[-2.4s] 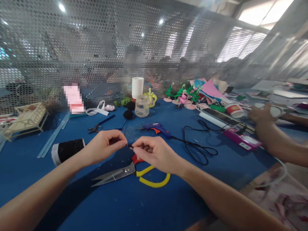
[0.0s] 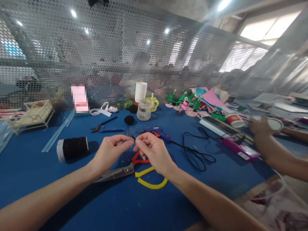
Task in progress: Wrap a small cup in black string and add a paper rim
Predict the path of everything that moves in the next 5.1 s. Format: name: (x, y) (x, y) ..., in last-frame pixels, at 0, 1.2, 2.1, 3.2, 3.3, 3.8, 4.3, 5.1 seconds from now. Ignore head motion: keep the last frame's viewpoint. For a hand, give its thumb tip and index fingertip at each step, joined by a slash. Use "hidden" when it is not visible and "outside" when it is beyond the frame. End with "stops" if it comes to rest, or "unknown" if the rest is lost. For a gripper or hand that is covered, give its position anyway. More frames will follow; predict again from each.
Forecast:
thin metal wire with black-wrapped tip: (134, 140) (135, 156) (117, 176) (111, 175) (110, 175) (115, 179) (115, 175) (124, 163)
left hand: (134, 141)/(134, 143) (133, 142)/(128, 147) (134, 153)/(131, 156) (132, 153)/(127, 155) (132, 153)/(128, 155) (134, 155)/(131, 159) (133, 154)/(130, 157) (132, 151)/(130, 156)
right hand: (136, 139)/(137, 143) (136, 141)/(134, 139) (137, 141)/(132, 145) (138, 143)/(130, 147) (134, 146)/(131, 149) (133, 147)/(135, 153) (134, 147)/(134, 152) (134, 145)/(132, 146)

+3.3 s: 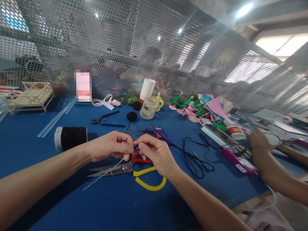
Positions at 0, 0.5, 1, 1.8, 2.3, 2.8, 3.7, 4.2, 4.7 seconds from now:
thin metal wire with black-wrapped tip: (110, 171) (114, 175) (114, 171) (125, 159) (136, 146) (138, 144) (122, 170) (124, 173) (125, 172)
left hand: (135, 150)/(131, 152) (137, 153)/(133, 156) (137, 151)/(132, 155) (134, 149)/(131, 153) (135, 148)/(133, 152) (135, 146)/(132, 151) (142, 148)/(137, 154) stops
right hand: (139, 144)/(134, 146) (137, 144)/(138, 151) (138, 144)/(137, 149) (137, 142)/(135, 143) (140, 141)/(138, 141) (146, 134)/(138, 138) (147, 136)/(141, 139) (147, 135)/(141, 146) (148, 133)/(143, 144)

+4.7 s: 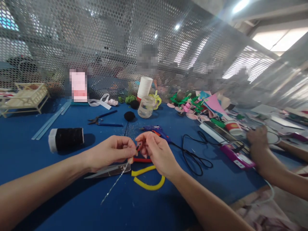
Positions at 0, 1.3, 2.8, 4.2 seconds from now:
right hand: (145, 133)/(140, 144) (142, 134)/(142, 153) (139, 137)/(139, 147) (134, 145)/(137, 150)

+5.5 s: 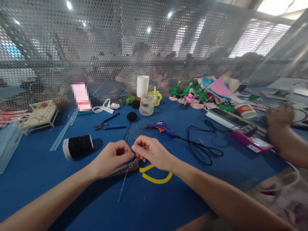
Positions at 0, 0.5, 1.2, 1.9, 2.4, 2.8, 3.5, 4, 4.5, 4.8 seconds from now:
thin metal wire with black-wrapped tip: (127, 173) (122, 167) (121, 133) (119, 135) (120, 135) (110, 160) stops
blue hot glue gun: (161, 128) (160, 126) (155, 122) (149, 129) stops
left hand: (136, 154)/(129, 158) (132, 144)/(127, 152) (122, 137)/(119, 142) stops
right hand: (131, 148)/(135, 152) (165, 126)/(163, 125) (147, 132)/(147, 135) (143, 139)/(148, 145) stops

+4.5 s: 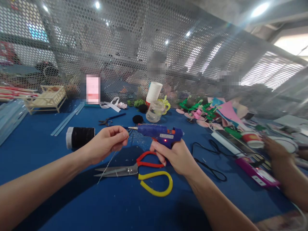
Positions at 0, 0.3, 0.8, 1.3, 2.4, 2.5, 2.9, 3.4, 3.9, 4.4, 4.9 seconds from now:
thin metal wire with black-wrapped tip: (114, 156) (114, 155) (114, 156) (127, 134) (127, 135) (127, 135) (128, 134) (128, 134) (129, 133) (117, 154) (116, 156)
left hand: (131, 133)/(125, 140) (131, 133)/(125, 140) (132, 133)/(125, 141) (130, 134)/(125, 140) (123, 137)/(122, 141) (123, 137)/(122, 141) (123, 137)/(122, 141) (124, 137)/(123, 141) (130, 134)/(126, 140) stops
right hand: (152, 142)/(153, 151) (152, 143)/(154, 151) (152, 143)/(154, 151) (152, 144)/(153, 151) (152, 146)/(158, 156) (152, 145)/(160, 157) (153, 145)/(159, 156) (155, 143)/(158, 153) (155, 141)/(155, 150) (154, 139)/(154, 150) (153, 141)/(153, 153)

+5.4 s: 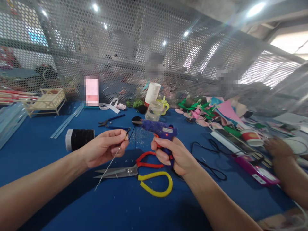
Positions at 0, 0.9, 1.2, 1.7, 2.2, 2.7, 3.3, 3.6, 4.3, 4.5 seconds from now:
thin metal wire with black-wrapped tip: (114, 158) (120, 147) (121, 149) (123, 148) (131, 174) (136, 173) (137, 171) (136, 172) (136, 165) (138, 173)
left hand: (129, 136)/(122, 142) (129, 133)/(123, 140) (130, 135)/(125, 141) (133, 138)/(127, 143) (133, 137)/(128, 143) (136, 140)/(131, 143) (135, 142)/(131, 143) (137, 144)/(130, 146) stops
right hand: (154, 139)/(154, 150) (157, 133)/(156, 137) (157, 132)/(161, 138) (161, 132)/(161, 134) (125, 147)/(127, 153) (131, 150)/(133, 150) (130, 151)/(135, 151) (130, 153)/(134, 153) (129, 151)/(135, 151) (130, 151)/(131, 153)

